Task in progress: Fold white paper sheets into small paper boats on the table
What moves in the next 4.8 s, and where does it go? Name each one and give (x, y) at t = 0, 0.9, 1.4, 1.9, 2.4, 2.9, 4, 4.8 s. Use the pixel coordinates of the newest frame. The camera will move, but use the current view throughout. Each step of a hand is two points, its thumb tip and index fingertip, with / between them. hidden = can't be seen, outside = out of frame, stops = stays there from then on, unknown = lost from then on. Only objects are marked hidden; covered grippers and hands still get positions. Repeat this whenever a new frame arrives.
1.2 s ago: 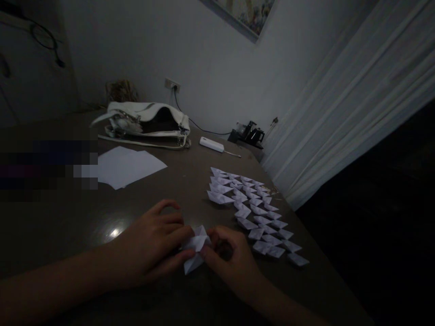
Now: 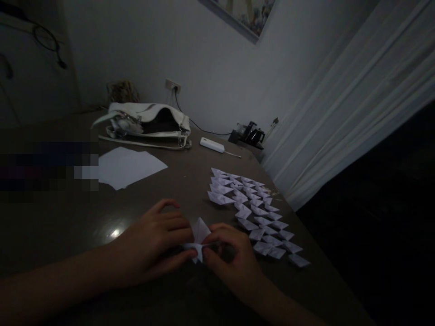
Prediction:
left hand: (192, 249)/(196, 251) (189, 242)/(193, 251) (190, 242)/(194, 251) (189, 242)/(194, 251) (189, 244)/(195, 253) (189, 242)/(193, 251) (190, 251)/(203, 215) (195, 250)/(211, 224)
right hand: (203, 249)/(201, 250) (210, 250)/(201, 246) (214, 248)/(202, 246) (213, 250)/(200, 249) (215, 249)/(200, 255) (214, 248)/(199, 250) (204, 245)/(201, 246) (201, 246)/(206, 227)

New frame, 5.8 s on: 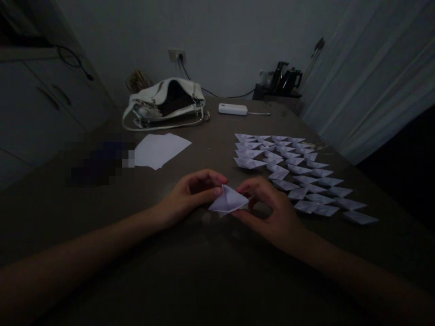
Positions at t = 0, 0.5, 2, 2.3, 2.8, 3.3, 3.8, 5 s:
left hand: (226, 192)/(226, 185) (228, 196)/(228, 185) (226, 197)/(226, 193) (227, 198)/(224, 193) (225, 192)/(218, 190) (230, 200)/(234, 196) (228, 199)/(228, 196) (222, 203)/(227, 197)
right hand: (233, 211)/(235, 193) (230, 218)/(225, 197) (231, 224)/(222, 206) (228, 220)/(224, 206) (229, 219)/(231, 200) (235, 201)/(242, 202) (234, 199)/(235, 202) (242, 199)/(240, 198)

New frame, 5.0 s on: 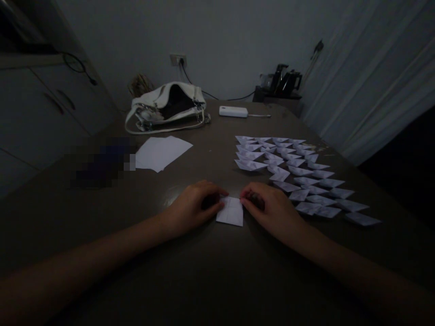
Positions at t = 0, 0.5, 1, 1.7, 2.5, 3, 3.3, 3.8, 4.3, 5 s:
folded white paper piece: (230, 211) (231, 213) (231, 213) (231, 213) (231, 212) (230, 213) (230, 213) (234, 214) (239, 213) (236, 212)
left hand: (223, 205)/(228, 199) (223, 209)/(233, 204) (224, 209)/(229, 207) (226, 213)/(230, 208) (226, 213)/(230, 209) (223, 212)/(230, 209) (224, 213)/(230, 208) (232, 232)/(236, 231) (234, 239)/(237, 237) (235, 231)/(240, 227)
right hand: (243, 201)/(241, 200) (243, 201)/(241, 203) (245, 204)/(245, 206) (244, 201)/(244, 202) (244, 201)/(244, 203) (243, 218)/(244, 222) (244, 220)/(242, 223) (245, 210)/(241, 212) (245, 200)/(242, 200) (246, 198)/(245, 200)

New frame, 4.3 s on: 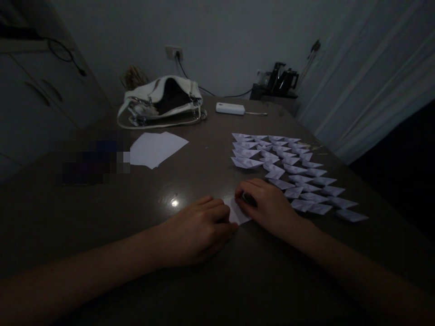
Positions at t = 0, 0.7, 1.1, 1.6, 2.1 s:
left hand: (230, 236)/(233, 234) (231, 229)/(236, 225) (230, 233)/(242, 224) (230, 233)/(241, 224) (230, 232)/(238, 228)
right hand: (241, 198)/(238, 198) (242, 196)/(241, 197) (243, 202)/(242, 205) (246, 212)/(245, 214) (247, 219)/(244, 214)

